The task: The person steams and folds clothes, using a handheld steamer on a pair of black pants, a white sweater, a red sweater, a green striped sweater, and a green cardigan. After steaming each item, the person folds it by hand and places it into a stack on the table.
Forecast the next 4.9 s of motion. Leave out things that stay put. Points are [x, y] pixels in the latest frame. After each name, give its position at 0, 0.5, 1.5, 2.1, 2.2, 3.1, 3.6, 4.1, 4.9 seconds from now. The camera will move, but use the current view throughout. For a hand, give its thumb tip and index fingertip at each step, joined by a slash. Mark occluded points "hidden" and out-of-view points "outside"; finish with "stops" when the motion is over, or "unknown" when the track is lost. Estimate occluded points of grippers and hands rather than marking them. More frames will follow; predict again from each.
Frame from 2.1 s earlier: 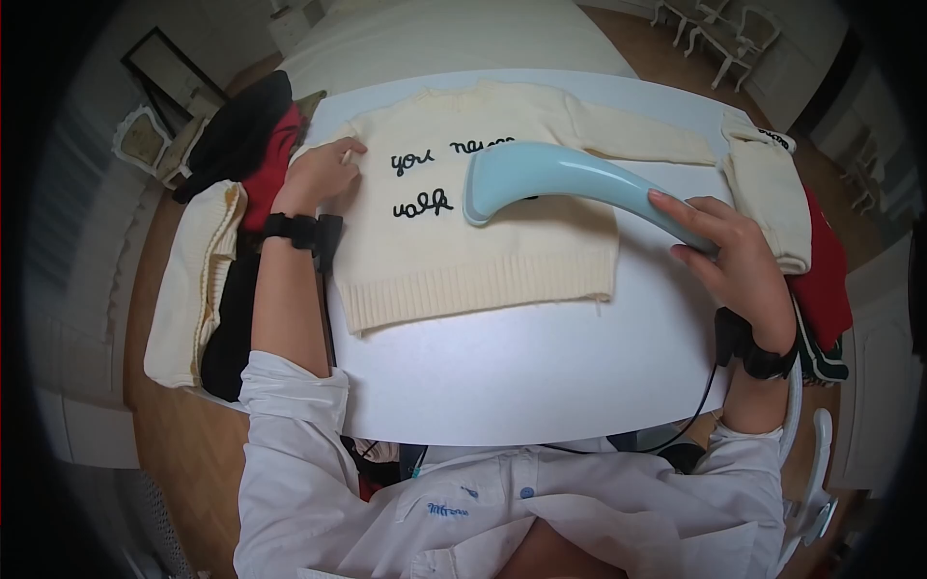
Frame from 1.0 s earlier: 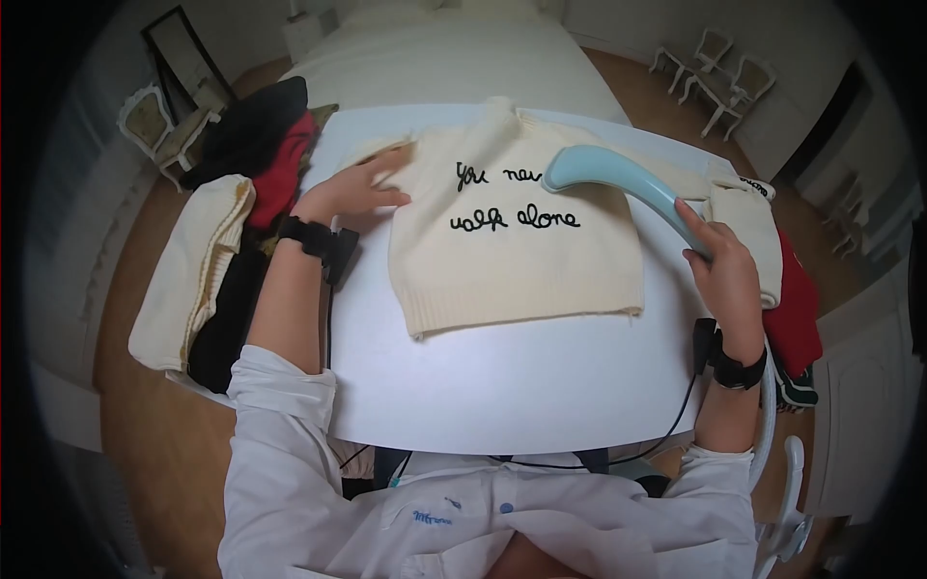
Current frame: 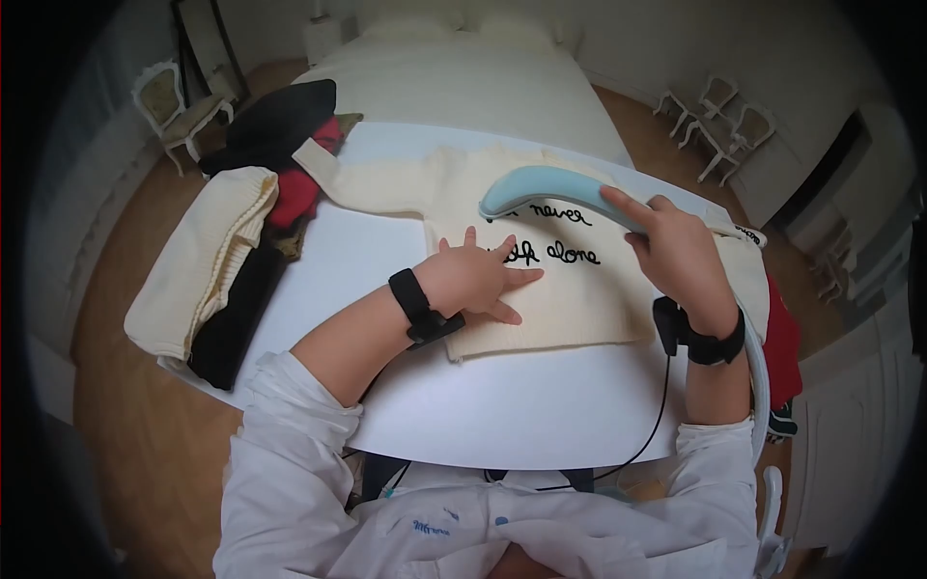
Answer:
light blue handheld steamer: [562, 185] [486, 139] [564, 152] [520, 154] [507, 157] [487, 151] [496, 161] [479, 167] [449, 167]
cream sweater with black lettering: [539, 253] [539, 253] [539, 253] [539, 253] [539, 253] [544, 264] [542, 266] [546, 266] [522, 267]
right hand: [638, 237]/[613, 191] [560, 178]/[523, 141] [638, 184]/[605, 148] [598, 190]/[560, 143] [588, 190]/[549, 146] [571, 189]/[531, 156] [579, 191]/[531, 148] [567, 193]/[521, 157] [542, 207]/[494, 161]

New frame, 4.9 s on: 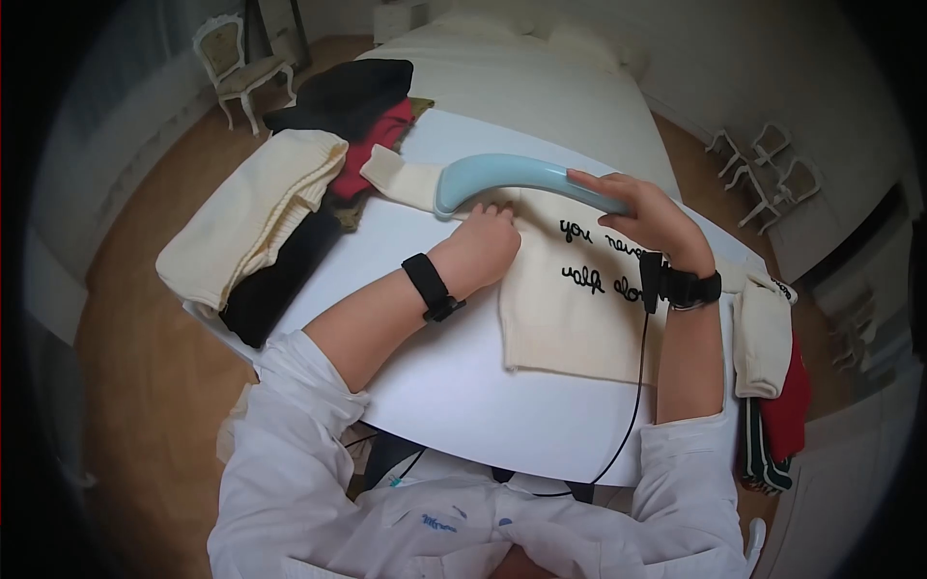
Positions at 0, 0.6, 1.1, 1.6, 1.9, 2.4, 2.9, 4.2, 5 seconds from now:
light blue handheld steamer: [524, 171] [476, 159] [478, 164] [492, 172] [456, 160] [508, 171] [659, 192] [751, 212] [847, 256]
cream sweater with black lettering: [594, 282] [594, 281] [598, 281] [597, 281] [595, 280] [597, 281] [601, 279] [549, 256] [654, 246]
left hand: [499, 244]/[498, 232] [501, 253]/[501, 251] [498, 257]/[495, 257] [500, 255]/[494, 255] [502, 255]/[497, 254] [501, 255]/[493, 254] [507, 250]/[503, 240] [494, 191]/[485, 184] [710, 118]/[714, 130]
right hand: [604, 227]/[569, 175] [551, 201]/[512, 154] [559, 212]/[515, 162] [578, 223]/[526, 169] [540, 213]/[493, 159] [582, 225]/[548, 172] [686, 257]/[694, 216] [757, 292]/[780, 257] [815, 294]/[842, 292]

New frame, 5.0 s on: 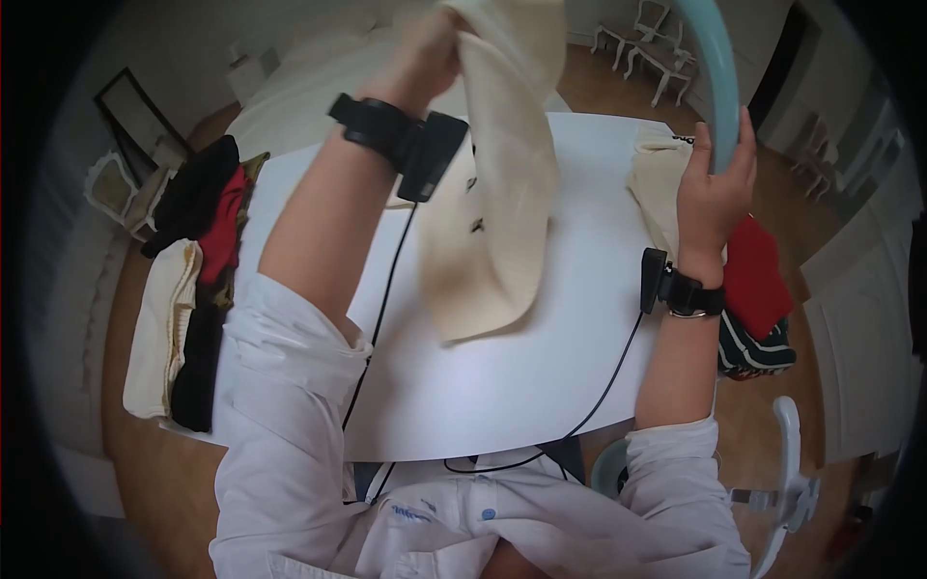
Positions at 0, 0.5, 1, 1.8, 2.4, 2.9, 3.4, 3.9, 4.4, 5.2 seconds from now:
light blue handheld steamer: [717, 58] [702, 44] [537, 116] [527, 135] [526, 135] [527, 134] [529, 135] [544, 124] [592, 75] [604, 78]
cream sweater with black lettering: [492, 174] [418, 231] [418, 231] [418, 231] [418, 231] [418, 231] [403, 230] [414, 225] [420, 202] [441, 221]
left hand: [459, 18]/[479, 26] [238, 189]/[245, 179] [321, 188]/[393, 201] [272, 194]/[321, 214] [251, 204]/[344, 178] [322, 227]/[340, 213] [238, 208]/[231, 182] [374, 273]/[371, 236] [541, 181]/[552, 174] [555, 143]/[543, 128]
right hand: [696, 125]/[736, 105] [697, 122]/[734, 107] [601, 168]/[607, 127] [593, 186]/[593, 145] [591, 186]/[593, 146] [591, 186]/[593, 146] [592, 188]/[595, 148] [602, 179]/[602, 132] [632, 150]/[648, 113] [639, 148]/[655, 114]

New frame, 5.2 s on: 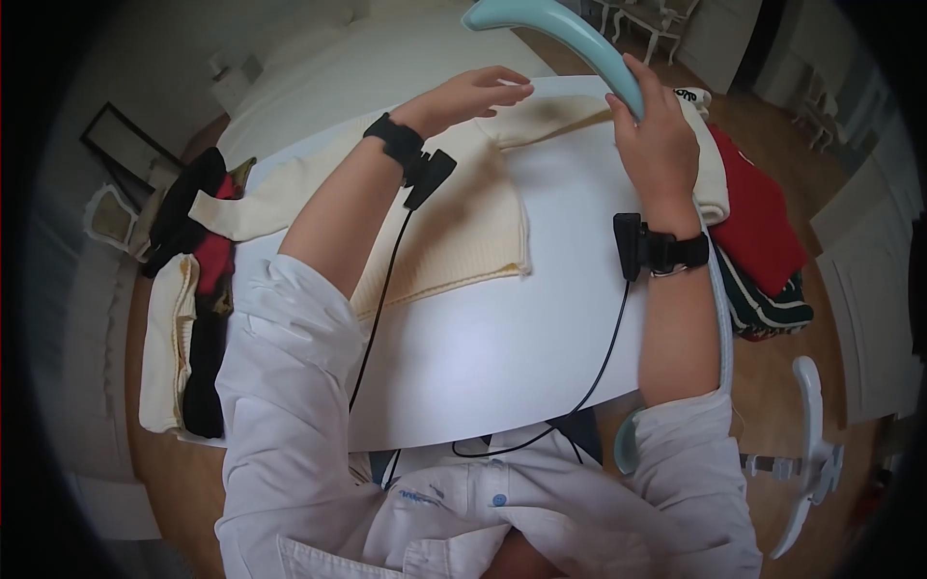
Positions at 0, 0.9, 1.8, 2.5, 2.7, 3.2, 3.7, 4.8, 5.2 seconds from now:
light blue handheld steamer: [568, 29] [367, 128] [305, 148] [317, 147] [316, 150] [364, 160] [348, 180] [470, 190] [375, 139]
cream sweater with black lettering: [446, 206] [446, 206] [407, 212] [410, 214] [408, 217] [435, 215] [438, 233] [411, 236] [411, 236]
left hand: [528, 103]/[518, 92] [408, 257]/[408, 213] [303, 218]/[291, 200] [298, 212]/[284, 210] [286, 207]/[283, 210] [298, 216]/[287, 203] [305, 221]/[281, 218] [321, 233]/[305, 182] [325, 239]/[309, 186]
right hand: [616, 97]/[630, 60] [440, 134]/[394, 114] [372, 165]/[333, 142] [383, 143]/[341, 131] [385, 149]/[343, 135] [480, 165]/[397, 144] [466, 204]/[374, 161] [609, 240]/[514, 178] [476, 149]/[407, 125]

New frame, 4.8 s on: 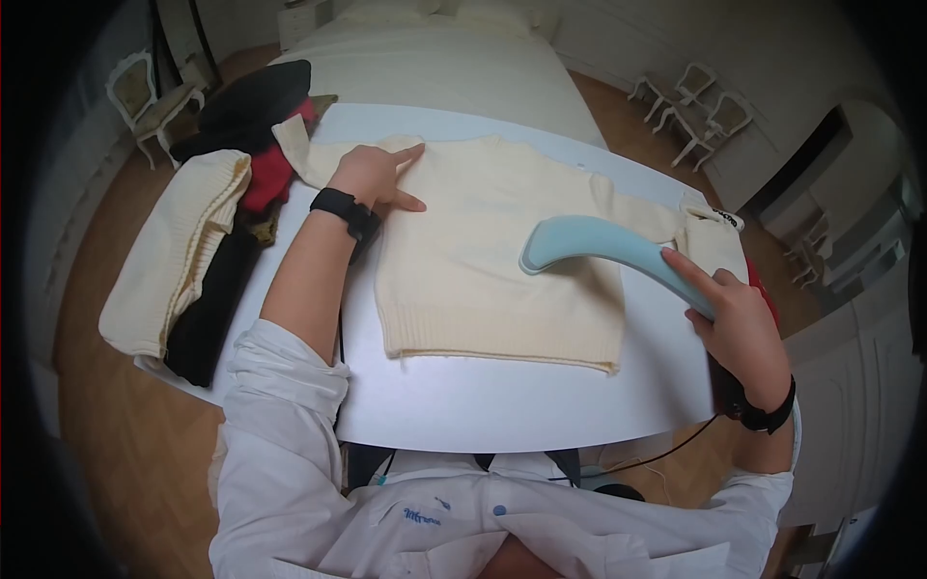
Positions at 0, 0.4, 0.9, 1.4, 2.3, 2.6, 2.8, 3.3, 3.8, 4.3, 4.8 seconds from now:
light blue handheld steamer: [620, 245] [540, 157] [594, 201] [640, 249] [611, 212] [644, 294] [619, 273] [501, 178] [611, 265] [519, 238] [533, 260]
left hand: [416, 209]/[413, 150] [418, 216]/[414, 156] [416, 215]/[414, 157] [416, 213]/[416, 155] [418, 212]/[412, 157] [416, 210]/[414, 155] [419, 201]/[414, 155] [407, 177]/[403, 152] [408, 180]/[402, 155] [410, 191]/[401, 157] [411, 198]/[402, 158]
right hand: [699, 317]/[669, 255] [620, 212]/[579, 163] [672, 275]/[638, 212] [707, 327]/[682, 263] [673, 298]/[656, 231] [719, 372]/[704, 308] [696, 352]/[677, 288] [590, 253]/[548, 191] [698, 343]/[667, 278] [628, 303]/[580, 243] [661, 318]/[598, 267]

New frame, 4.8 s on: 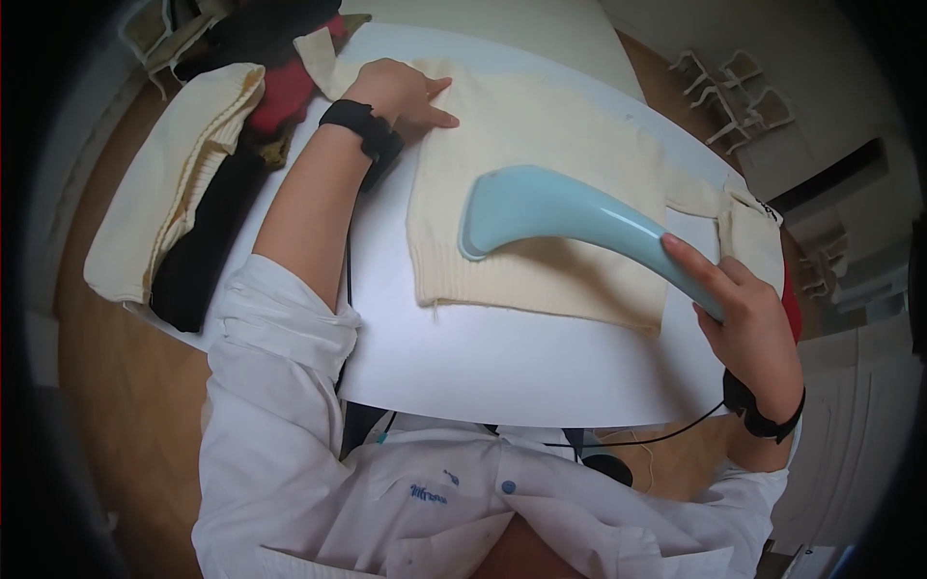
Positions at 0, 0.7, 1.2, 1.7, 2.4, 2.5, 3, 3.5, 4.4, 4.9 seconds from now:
light blue handheld steamer: [591, 216] [549, 227] [601, 263] [526, 228] [675, 294] [701, 300] [722, 291] [708, 253] [708, 290] [702, 232]
left hand: [449, 126]/[442, 82] [450, 129]/[441, 82] [448, 130]/[445, 79] [450, 131]/[443, 82] [448, 130]/[439, 81] [448, 130]/[439, 81] [448, 130]/[440, 81] [448, 130]/[443, 80] [444, 123]/[443, 77] [417, 121]/[435, 75]
right hand: [714, 307]/[668, 240] [688, 295]/[632, 238] [726, 328]/[682, 275] [664, 295]/[612, 238] [768, 356]/[741, 310] [785, 363]/[762, 312] [796, 360]/[779, 305] [765, 342]/[755, 276] [780, 388]/[764, 332] [754, 326]/[746, 262]

